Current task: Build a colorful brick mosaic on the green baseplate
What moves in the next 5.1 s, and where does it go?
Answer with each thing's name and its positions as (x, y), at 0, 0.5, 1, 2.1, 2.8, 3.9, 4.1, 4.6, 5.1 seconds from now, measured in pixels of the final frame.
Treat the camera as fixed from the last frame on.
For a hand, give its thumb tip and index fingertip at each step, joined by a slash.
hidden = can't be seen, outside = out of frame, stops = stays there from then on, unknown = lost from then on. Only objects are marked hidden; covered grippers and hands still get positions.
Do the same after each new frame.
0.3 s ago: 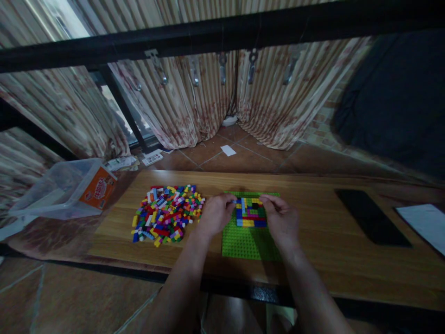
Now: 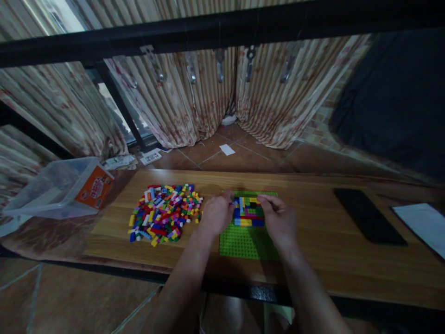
small yellow brick: (203, 213) (203, 213) (203, 213) hidden hidden (235, 202) (236, 201) hidden hidden
left hand: (232, 206)/(235, 197) (233, 206)/(236, 197) (234, 206)/(238, 206) (203, 212)/(211, 212) (202, 215)/(206, 211) (237, 196)/(234, 196) (237, 199)/(236, 200) (231, 205)/(237, 208) (231, 204)/(237, 209)
right hand: (262, 197)/(257, 197) (251, 204)/(245, 200) (243, 208)/(240, 203) (241, 207)/(240, 206) (245, 204)/(242, 203) (235, 207)/(232, 202) (239, 205)/(234, 203) (241, 204)/(237, 202) (243, 202)/(240, 199)

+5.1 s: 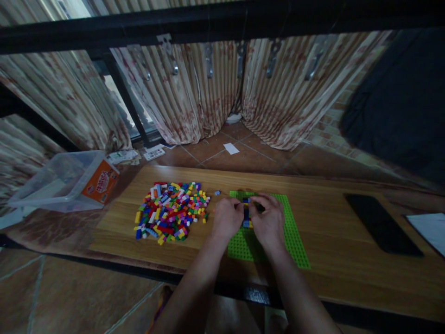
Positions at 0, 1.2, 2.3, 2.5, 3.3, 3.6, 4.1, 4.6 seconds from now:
small yellow brick: hidden hidden (231, 206) (240, 208) hidden hidden hidden hidden
right hand: (253, 203)/(249, 200) (251, 204)/(249, 201) (258, 201)/(254, 199) (258, 201)/(254, 199) (250, 205)/(246, 202) (249, 205)/(245, 202) (247, 205)/(244, 203) (264, 199)/(260, 196)

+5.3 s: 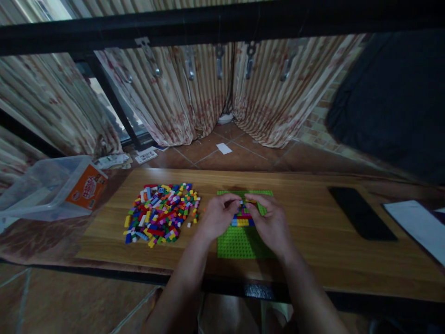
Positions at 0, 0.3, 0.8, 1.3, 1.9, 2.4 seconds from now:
left hand: (238, 203)/(243, 202) (244, 205)/(247, 203) (224, 199)/(229, 199) (228, 202)/(232, 202) (227, 203)/(231, 203) (224, 202)/(229, 200)
right hand: (249, 204)/(244, 197) (249, 206)/(243, 204) (248, 204)/(243, 204) (247, 204)/(244, 204) (253, 200)/(252, 195) (275, 193)/(273, 192)

